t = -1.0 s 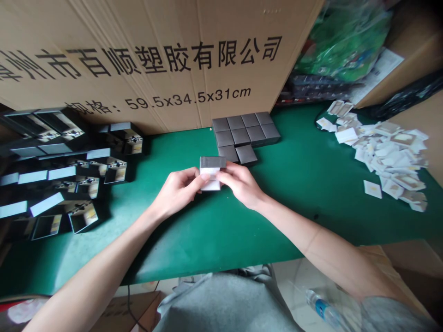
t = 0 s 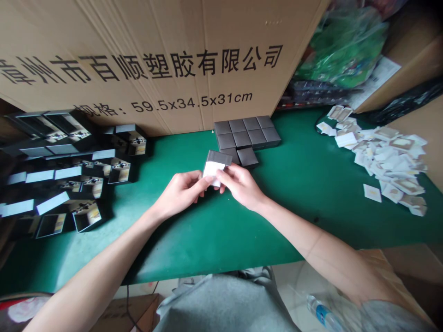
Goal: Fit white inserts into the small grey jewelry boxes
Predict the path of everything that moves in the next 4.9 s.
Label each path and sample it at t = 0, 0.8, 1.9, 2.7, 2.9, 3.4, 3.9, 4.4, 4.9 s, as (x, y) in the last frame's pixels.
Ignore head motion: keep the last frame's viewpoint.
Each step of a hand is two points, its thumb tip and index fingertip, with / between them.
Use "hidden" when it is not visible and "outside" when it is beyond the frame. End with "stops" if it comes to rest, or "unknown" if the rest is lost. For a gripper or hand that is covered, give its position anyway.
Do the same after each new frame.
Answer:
small grey hinged jewelry box with white lining: (216, 169) (213, 168) (215, 171) (213, 174) (212, 174) (213, 176) (211, 172) (195, 158) (216, 180)
left hand: (212, 179)/(203, 193) (213, 178)/(209, 190) (209, 178)/(204, 191) (209, 174)/(205, 189) (208, 174)/(205, 189) (209, 177)/(207, 191) (206, 173)/(202, 190) (188, 160)/(190, 178) (208, 179)/(200, 197)
right hand: (214, 174)/(211, 172) (211, 185)/(209, 168) (211, 182)/(209, 171) (214, 176)/(208, 178) (215, 177)/(209, 178) (213, 180)/(208, 176) (214, 176)/(207, 173) (217, 180)/(210, 181) (215, 177)/(217, 169)

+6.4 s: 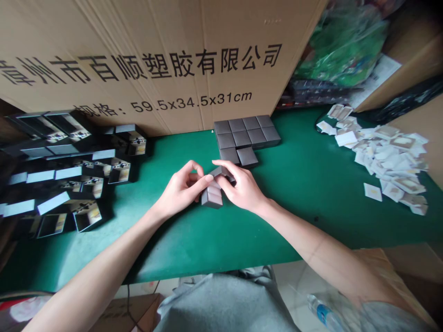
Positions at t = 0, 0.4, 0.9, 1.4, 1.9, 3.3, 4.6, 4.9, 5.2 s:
small grey hinged jewelry box with white lining: (215, 187) (213, 189) (213, 188) (213, 189) (212, 191) (211, 193) (213, 191) (210, 188) (204, 181)
white square insert: (373, 192) (373, 192) (373, 192) (373, 192) (373, 192) (373, 192) (280, 195) (252, 190) (211, 184)
left hand: (213, 178)/(203, 179) (211, 179)/(212, 178) (211, 178)/(211, 178) (211, 178)/(211, 179) (212, 178)/(211, 182) (214, 182)/(216, 179) (215, 181)/(217, 180) (210, 178)/(213, 176) (202, 170)/(204, 171)
right hand: (219, 176)/(212, 164) (219, 177)/(213, 163) (219, 177)/(213, 164) (218, 178)/(213, 165) (218, 179)/(211, 166) (216, 183)/(209, 167) (284, 202)/(277, 193) (240, 199)/(222, 192) (225, 181)/(211, 172)

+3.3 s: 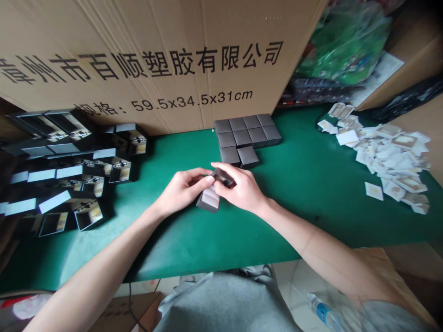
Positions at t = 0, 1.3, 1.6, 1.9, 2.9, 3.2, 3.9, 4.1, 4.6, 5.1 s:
small grey hinged jewelry box with white lining: (212, 192) (214, 190) (210, 187) (204, 181) (202, 183) (203, 180) (203, 178) (202, 178) stops
white square insert: (374, 191) (281, 194) (253, 189) (212, 183) (208, 167) (215, 167) (222, 174) (218, 176) (216, 171) (205, 171)
left hand: (214, 181)/(217, 178) (215, 180)/(217, 180) (210, 177)/(213, 176) (202, 169)/(205, 170) stops
right hand: (216, 182)/(210, 166) (284, 201)/(277, 192) (241, 198)/(223, 191) (225, 180)/(212, 171) (222, 166)/(225, 162) (224, 169)/(229, 166) (227, 177)/(217, 162) (225, 177)/(218, 169) (223, 175)/(225, 171) (220, 176)/(217, 175)

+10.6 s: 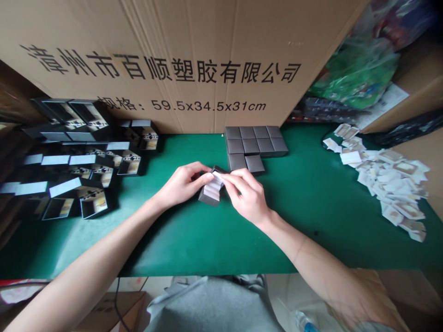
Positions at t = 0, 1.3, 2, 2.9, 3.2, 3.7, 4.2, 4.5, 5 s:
left hand: (214, 176)/(213, 175) (217, 181)/(214, 176) (218, 181)/(215, 177) (218, 182)/(214, 183) stops

